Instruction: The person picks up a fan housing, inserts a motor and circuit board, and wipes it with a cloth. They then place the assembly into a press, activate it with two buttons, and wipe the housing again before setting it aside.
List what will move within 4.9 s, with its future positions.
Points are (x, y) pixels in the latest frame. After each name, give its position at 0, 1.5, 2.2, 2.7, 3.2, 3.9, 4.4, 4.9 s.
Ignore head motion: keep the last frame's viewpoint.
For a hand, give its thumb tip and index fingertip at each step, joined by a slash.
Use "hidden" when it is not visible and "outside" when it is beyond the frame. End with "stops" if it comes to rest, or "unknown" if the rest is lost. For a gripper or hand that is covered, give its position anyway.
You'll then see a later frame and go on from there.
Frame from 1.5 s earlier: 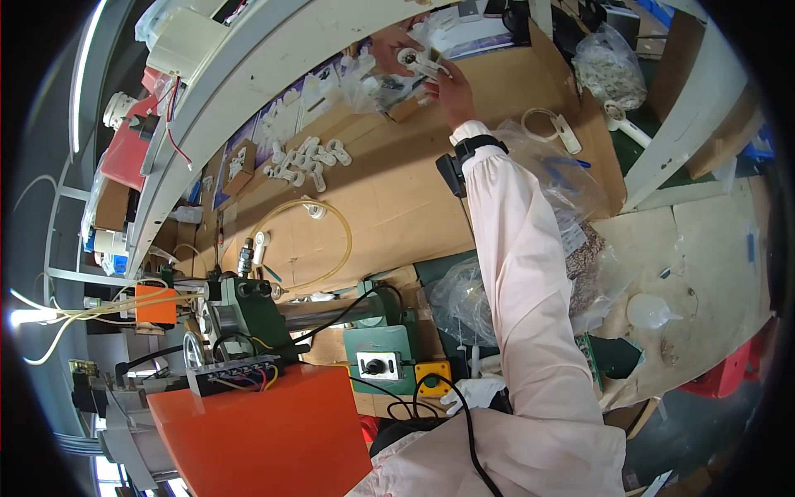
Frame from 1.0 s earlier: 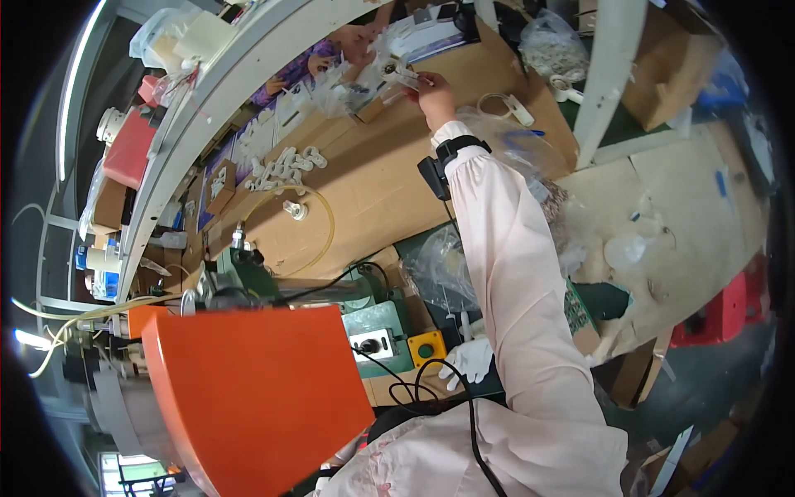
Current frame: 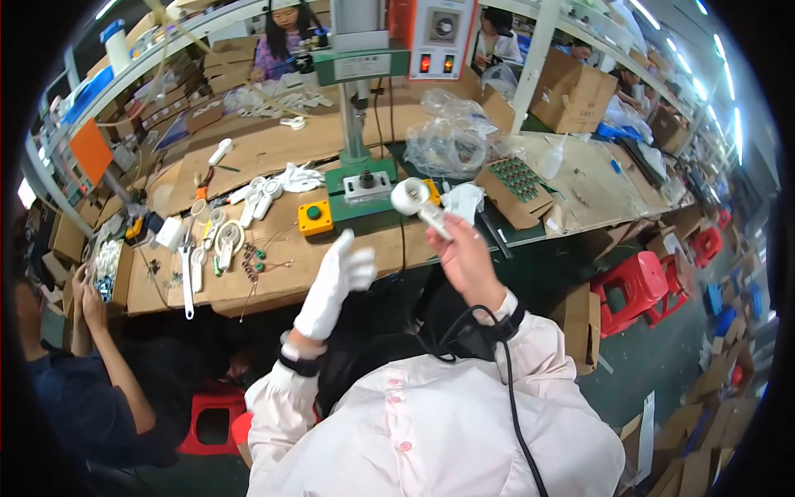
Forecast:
white plastic fan housing: (420, 205) (377, 241) (366, 229) (371, 189) (384, 162) (373, 180) stops
left hand: (337, 260)/(352, 242) (351, 208)/(391, 213) (333, 201)/(373, 202) (332, 181)/(370, 174) (309, 209)/(341, 204) (370, 170)/(352, 154) (353, 177)/(333, 161) (342, 229)/(330, 212)
right hand: (447, 221)/(439, 212) (469, 156)/(471, 158) (403, 231)/(391, 233) (388, 209)/(387, 225) (407, 172)/(408, 184) (386, 196)/(395, 211) (411, 180)/(400, 185) (386, 168)/(377, 170)

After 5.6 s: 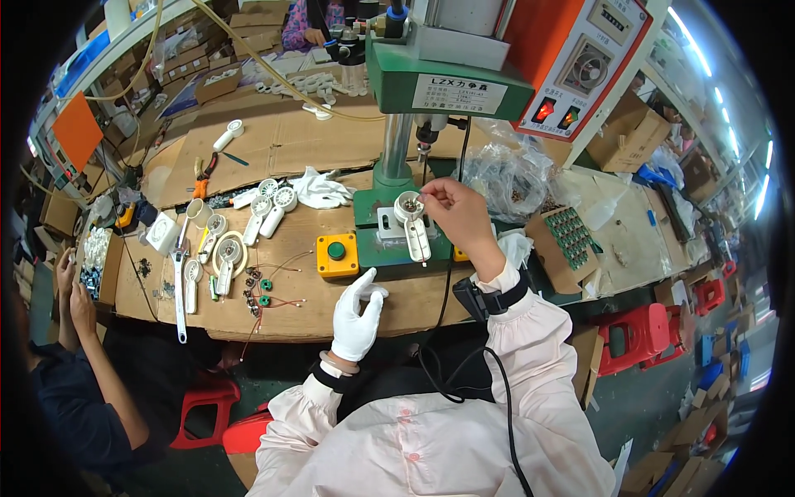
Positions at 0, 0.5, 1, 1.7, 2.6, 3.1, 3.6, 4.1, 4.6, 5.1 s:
right hand: (428, 194)/(427, 191) (418, 199)/(420, 194) (415, 197)/(416, 195) (480, 230)/(481, 217) (400, 270)/(401, 241) (410, 261)/(402, 241) (442, 267)/(453, 233) (463, 256)/(471, 236) (464, 255)/(476, 233) (444, 274)/(458, 244)

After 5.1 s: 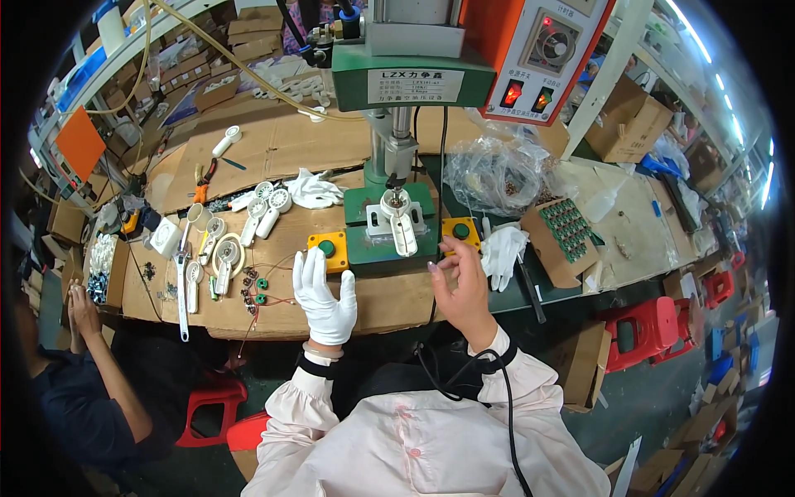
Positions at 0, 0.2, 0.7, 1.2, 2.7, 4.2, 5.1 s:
white plastic fan housing: (400, 219) (400, 219) (400, 219) (398, 214) (358, 266) (288, 121) (288, 121)
white plastic fan housing: (273, 211) (273, 211) (273, 211) (273, 211) (273, 211) (273, 211) (268, 188)
left hand: (343, 276)/(319, 252) (343, 276)/(321, 253) (345, 276)/(322, 253) (348, 275)/(328, 251) (364, 284)/(386, 283) (256, 142)/(258, 133) (268, 203)/(257, 198)
right hand: (434, 270)/(447, 239) (425, 269)/(429, 240) (413, 246)/(399, 239) (407, 235)/(389, 232) (370, 312)/(361, 299) (511, 295)/(501, 293) (481, 299)/(470, 296)

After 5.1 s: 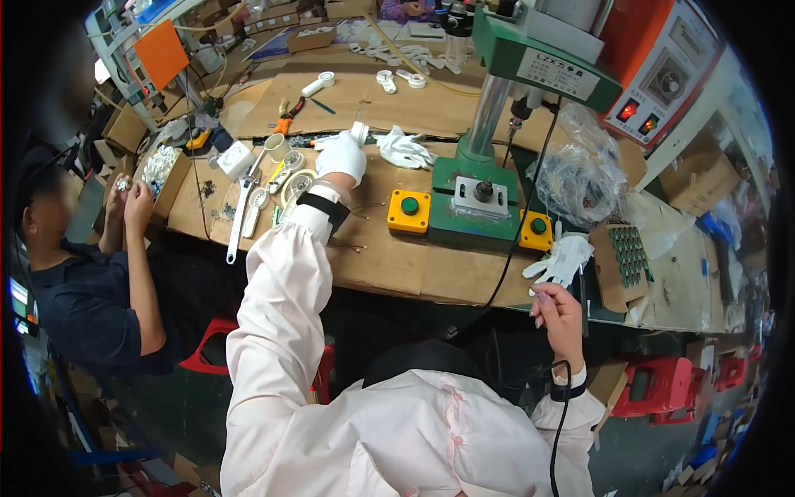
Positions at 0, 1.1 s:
white plastic fan housing: (356, 137) (302, 242)
left hand: (353, 150)/(342, 144) (315, 253)/(310, 234)
right hand: (541, 295)/(532, 290) (360, 193)/(357, 176)

